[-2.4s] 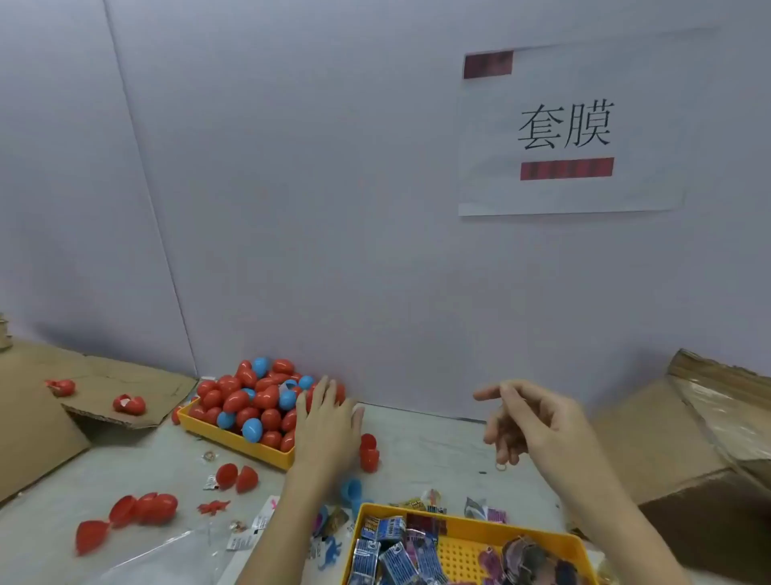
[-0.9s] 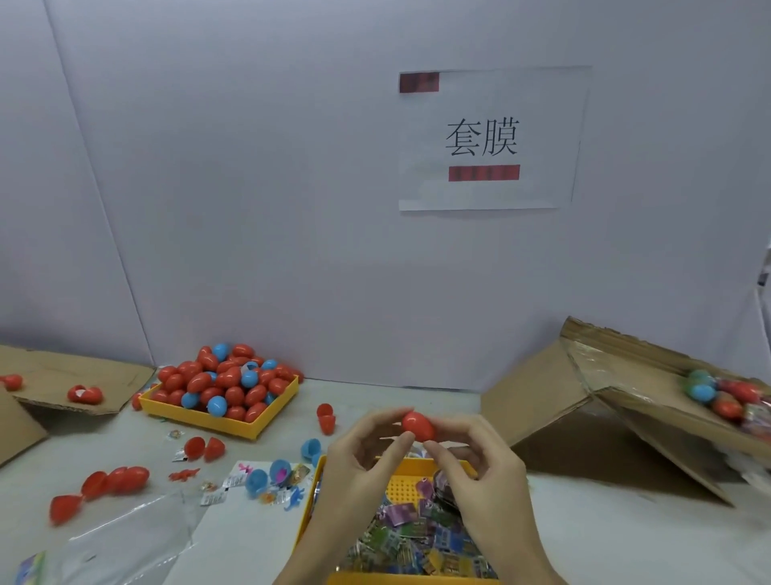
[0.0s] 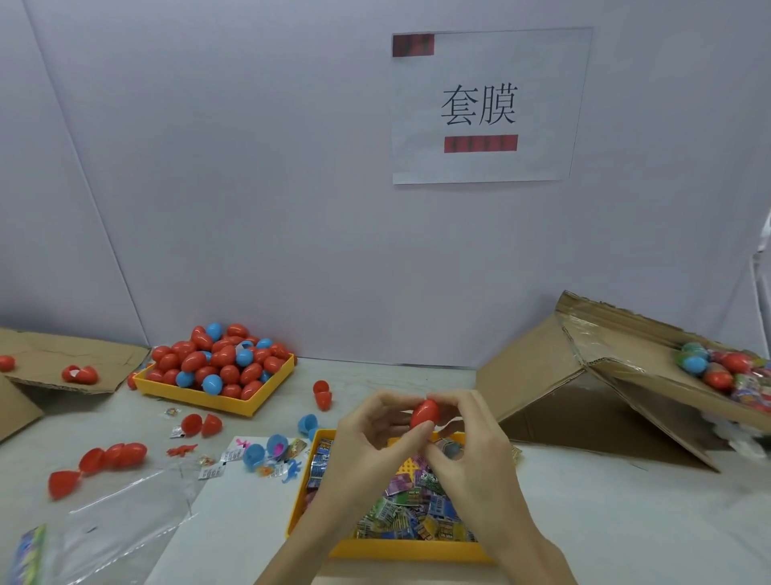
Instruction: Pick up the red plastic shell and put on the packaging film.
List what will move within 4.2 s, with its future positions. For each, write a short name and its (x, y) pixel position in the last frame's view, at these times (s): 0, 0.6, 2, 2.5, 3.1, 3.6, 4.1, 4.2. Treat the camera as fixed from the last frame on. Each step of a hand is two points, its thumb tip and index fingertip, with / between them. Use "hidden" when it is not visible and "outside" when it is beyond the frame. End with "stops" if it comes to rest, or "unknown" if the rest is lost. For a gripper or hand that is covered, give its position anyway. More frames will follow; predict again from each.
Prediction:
red plastic egg shell: (424, 415) (382, 404) (366, 433) (391, 430) (407, 427) (402, 424) (407, 425) (409, 423)
pink packaging film: hidden hidden (412, 447) (428, 428) (427, 426) (423, 421) (417, 416) (418, 415)
left hand: (430, 421)/(426, 397) (385, 399)/(393, 377) (403, 424)/(403, 428) (402, 435)/(399, 415) (417, 435)/(406, 412) (413, 433)/(403, 410) (414, 433)/(412, 405) (413, 432)/(412, 400)
right hand: (409, 434)/(423, 403) (402, 439)/(398, 424) (413, 427)/(403, 429) (430, 422)/(429, 427) (434, 416)/(424, 427) (424, 425)/(421, 421) (424, 427)/(422, 410) (424, 425)/(425, 407)

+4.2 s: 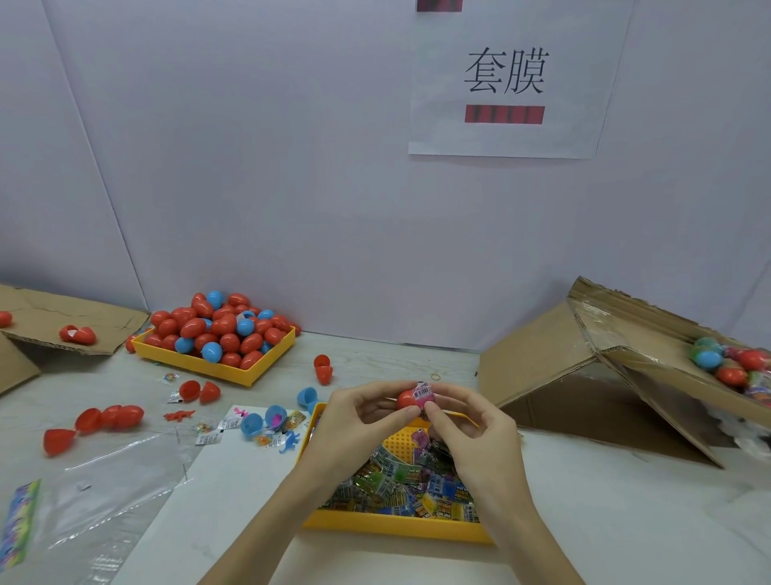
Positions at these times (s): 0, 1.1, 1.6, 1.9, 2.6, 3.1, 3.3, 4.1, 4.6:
red plastic egg shell: (413, 400) (422, 392) (425, 396) (426, 401) (426, 397) (422, 397) (420, 399) (414, 403) (573, 307)
pink packaging film: (423, 393) (432, 402) (431, 406) (429, 408) (419, 397) (417, 395) (417, 399) (414, 403) (576, 307)
left hand: (416, 410)/(417, 378) (419, 403)/(422, 358) (419, 405)/(424, 363) (417, 404)/(425, 367) (429, 412)/(424, 375) (430, 411)/(421, 374) (428, 412)/(419, 375) (420, 415)/(418, 381) (407, 395)/(393, 358)
right hand: (428, 404)/(430, 385) (432, 397)/(412, 394) (431, 394)/(406, 398) (428, 397)/(405, 400) (443, 381)/(398, 404) (435, 388)/(395, 397) (433, 393)/(401, 397) (440, 387)/(416, 391) (566, 307)/(531, 296)

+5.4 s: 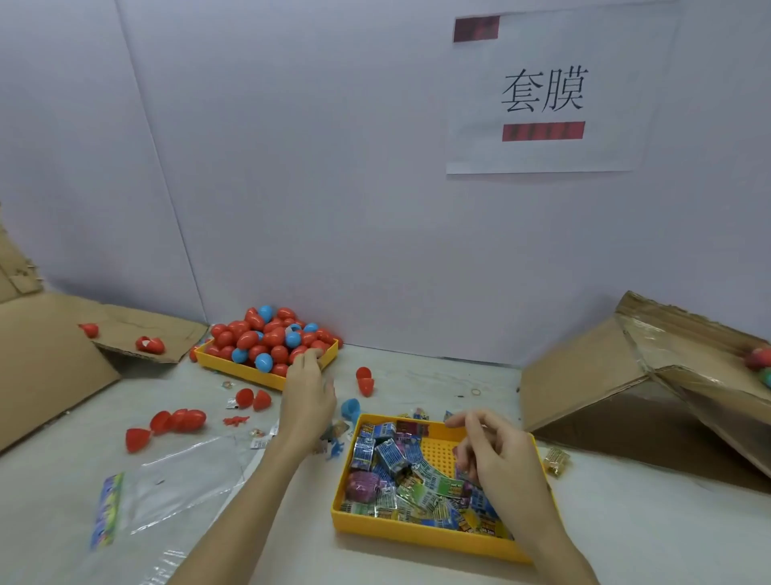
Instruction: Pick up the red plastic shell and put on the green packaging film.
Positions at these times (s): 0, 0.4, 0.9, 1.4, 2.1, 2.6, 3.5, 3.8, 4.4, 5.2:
red plastic egg shell: hidden hidden (404, 400) (436, 434) (441, 430) (432, 431) (400, 415) (411, 418) (416, 426) (411, 440)
left hand: (325, 373)/(322, 352) (321, 356)/(324, 342) (424, 412)/(414, 386) (429, 446)/(436, 421) (446, 447)/(436, 387) (434, 448)/(439, 412) (413, 420)/(402, 395) (419, 424)/(415, 398) (421, 433)/(414, 401) (419, 435)/(426, 424)
right hand: (467, 414)/(446, 425) (466, 419)/(447, 432) (468, 417)/(447, 424) (421, 435)/(432, 428) (451, 419)/(427, 417) (429, 429)/(427, 420) (428, 477)/(435, 467) (433, 475)/(442, 470) (449, 451)/(440, 445) (440, 438)/(457, 467)

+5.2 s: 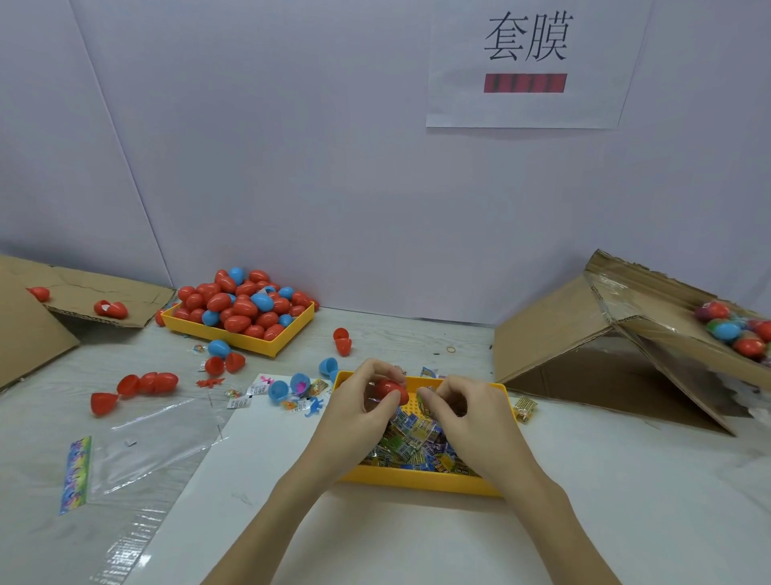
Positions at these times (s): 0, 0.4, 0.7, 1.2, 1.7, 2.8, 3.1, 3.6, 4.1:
red plastic egg shell: (390, 392) (388, 408) (376, 397) (368, 398) (367, 396) (382, 398) (372, 394) (375, 393) (399, 378)
green packaging film: (423, 399) (417, 403) (405, 388) (404, 385) (405, 380) (414, 379) (414, 383) (409, 382) (422, 380)
left hand: (398, 387)/(405, 376) (417, 399)/(421, 395) (411, 394)/(405, 385) (398, 375)/(407, 390) (404, 378)/(405, 381) (421, 389)/(417, 384) (406, 392)/(402, 385) (399, 387)/(405, 374) (417, 388)/(395, 360)
right hand: (419, 389)/(434, 415) (418, 382)/(436, 426) (412, 385)/(410, 385) (432, 371)/(416, 376) (410, 379)/(409, 379) (423, 382)/(419, 373) (425, 386)/(421, 378) (409, 380)/(410, 385) (428, 369)/(421, 374)

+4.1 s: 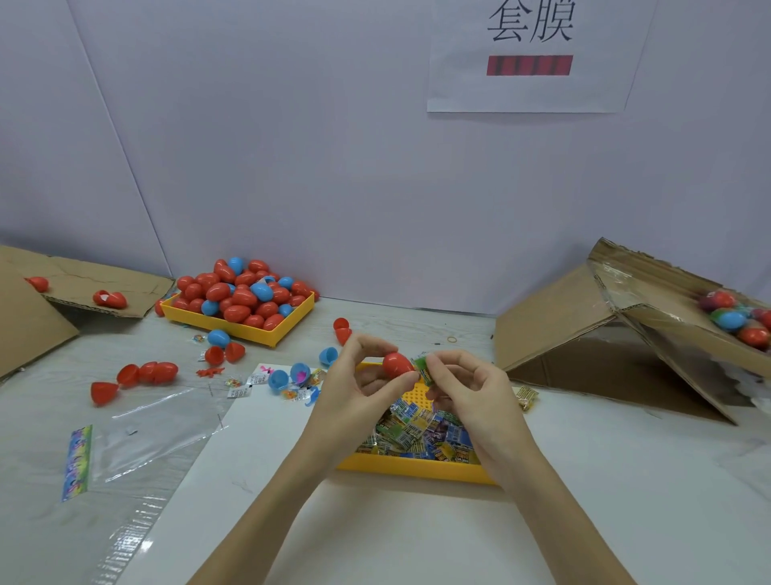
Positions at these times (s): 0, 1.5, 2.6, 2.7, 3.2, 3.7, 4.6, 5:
green packaging film: (423, 369) (423, 351) (422, 361) (419, 363) (415, 380) (417, 384) (409, 362) (410, 368)
left hand: (417, 376)/(395, 349) (401, 361)/(404, 333) (415, 370)/(407, 333) (414, 372)/(410, 335) (415, 380)/(406, 342) (413, 380)/(409, 348) (413, 374)/(417, 337) (411, 382)/(406, 340)
right hand: (429, 358)/(421, 363) (421, 359)/(437, 327) (419, 362)/(409, 346) (417, 363)/(398, 356) (414, 363)/(390, 369) (415, 366)/(397, 373) (426, 348)/(405, 369) (421, 356)/(394, 368)

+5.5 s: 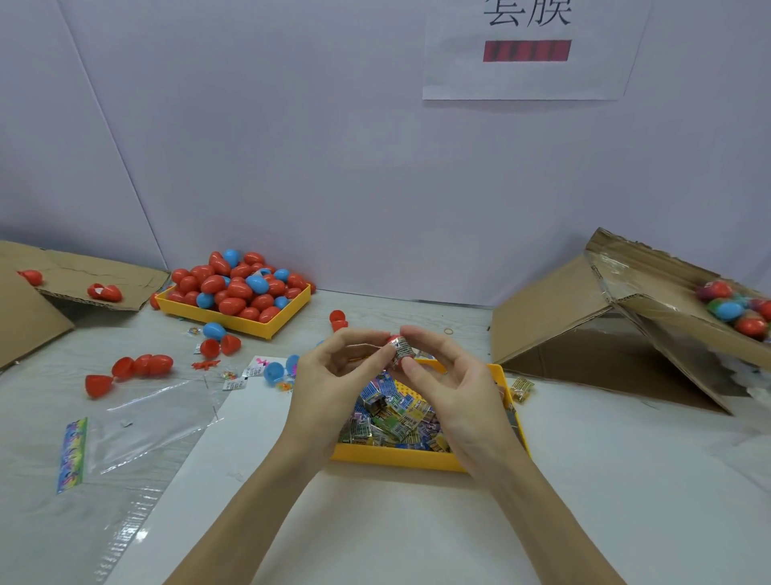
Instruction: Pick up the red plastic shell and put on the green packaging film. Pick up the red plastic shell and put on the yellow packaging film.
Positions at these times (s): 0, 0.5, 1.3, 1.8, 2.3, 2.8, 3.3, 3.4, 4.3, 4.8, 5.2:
red plastic egg shell: (399, 351) (390, 354) (390, 357) (406, 360) (398, 357) (584, 251) hidden hidden hidden hidden hidden
green packaging film: (400, 351) (390, 353) (390, 357) (405, 361) (398, 360) (588, 249) hidden hidden hidden hidden hidden
left hand: (392, 349)/(391, 334) (376, 341)/(381, 330) (395, 362)/(399, 337) (417, 373)/(404, 338) (405, 383)/(404, 340) (380, 347)/(379, 332) (367, 363)/(368, 365) (365, 363)/(366, 366) (283, 303)/(273, 300) (425, 365)/(413, 346) (418, 379)/(406, 355)
right hand: (400, 356)/(402, 326) (398, 359)/(399, 321) (401, 362)/(396, 331) (425, 339)/(397, 340) (400, 355)/(391, 342) (573, 256)/(559, 238) (462, 340)/(426, 351) (446, 350)/(413, 367) (444, 353)/(415, 371) (438, 355)/(417, 361) (408, 370)/(405, 359)

